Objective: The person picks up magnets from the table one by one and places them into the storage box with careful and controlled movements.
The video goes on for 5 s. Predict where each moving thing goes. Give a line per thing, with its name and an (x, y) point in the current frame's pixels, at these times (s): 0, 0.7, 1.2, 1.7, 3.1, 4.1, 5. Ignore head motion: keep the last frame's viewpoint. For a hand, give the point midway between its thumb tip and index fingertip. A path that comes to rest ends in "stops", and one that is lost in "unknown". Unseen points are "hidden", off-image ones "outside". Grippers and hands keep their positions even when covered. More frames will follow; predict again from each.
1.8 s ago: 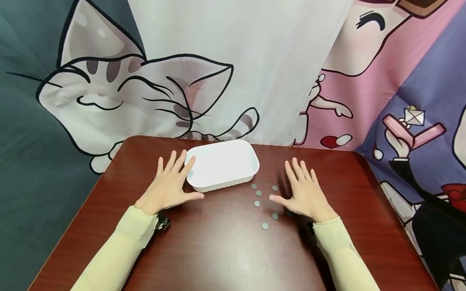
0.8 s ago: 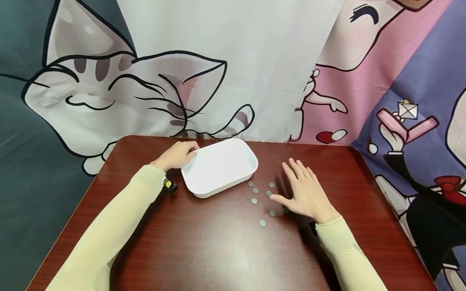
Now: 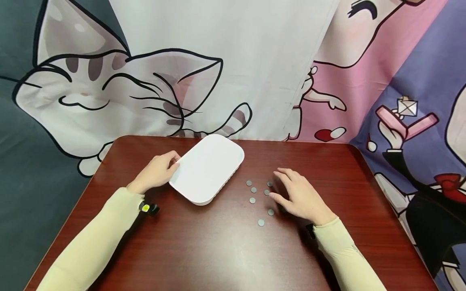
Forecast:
white plastic storage box: (208, 169) (208, 189) (207, 197) (211, 204) (214, 207) stops
round gray magnet: (261, 222) (261, 222) (260, 224) (260, 222) (229, 181) (218, 187) (219, 187)
left hand: (178, 163) (175, 194) (174, 210) (182, 216) (195, 192) stops
right hand: (272, 185) (259, 222) (261, 225) (264, 225) (230, 183) (220, 187) (217, 189)

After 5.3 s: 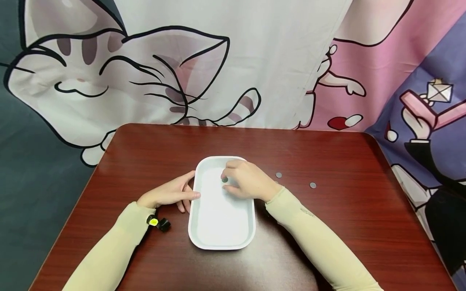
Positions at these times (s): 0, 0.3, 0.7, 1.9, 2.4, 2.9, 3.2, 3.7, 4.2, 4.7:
round gray magnet: (260, 192) (260, 192) (260, 192) (260, 192) (258, 192) (258, 193) (258, 193) (262, 188) (255, 182) (238, 176)
right hand: (224, 185) (222, 184) (233, 181) (258, 193) (257, 193) (258, 192) (260, 193) (264, 189) (254, 183) (240, 177)

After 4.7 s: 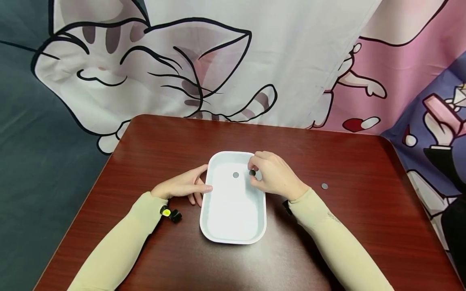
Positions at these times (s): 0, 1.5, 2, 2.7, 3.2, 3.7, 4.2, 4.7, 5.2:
right hand: (253, 174) (243, 177) (242, 179) (235, 180) (247, 172) (263, 164) (269, 169) (271, 178) (272, 179)

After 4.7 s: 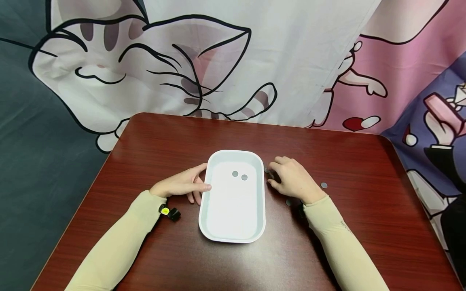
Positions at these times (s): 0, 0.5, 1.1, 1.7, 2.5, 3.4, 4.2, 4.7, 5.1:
round gray magnet: (272, 176) (272, 176) (273, 180) (273, 180) (266, 178) (240, 183) (237, 187) stops
right hand: (270, 177) (271, 178) (274, 180) (274, 180) (266, 179) (240, 184) (237, 188) stops

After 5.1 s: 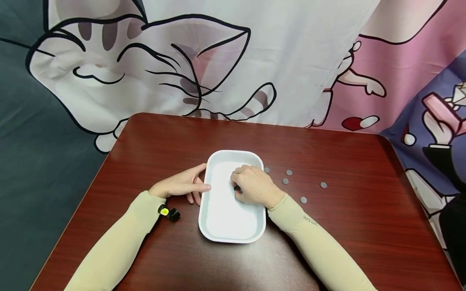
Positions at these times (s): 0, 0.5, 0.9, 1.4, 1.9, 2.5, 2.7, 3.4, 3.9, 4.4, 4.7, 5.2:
right hand: (238, 189) (234, 188) (234, 189) (233, 187) (238, 179) (256, 164) (261, 161) (266, 165) (267, 169) (268, 169) (271, 172) (273, 176)

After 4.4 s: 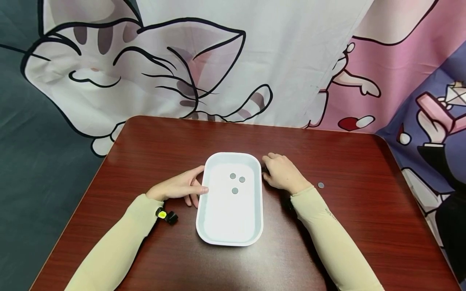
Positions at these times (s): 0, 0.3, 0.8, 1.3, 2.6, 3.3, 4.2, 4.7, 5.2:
round gray magnet: (265, 171) (266, 172) (267, 175) (269, 176) (248, 185) (244, 188) hidden hidden (245, 191)
right hand: (265, 170) (268, 173) (270, 177) (273, 177) (249, 185) (248, 190) (243, 191) (244, 188) (241, 187)

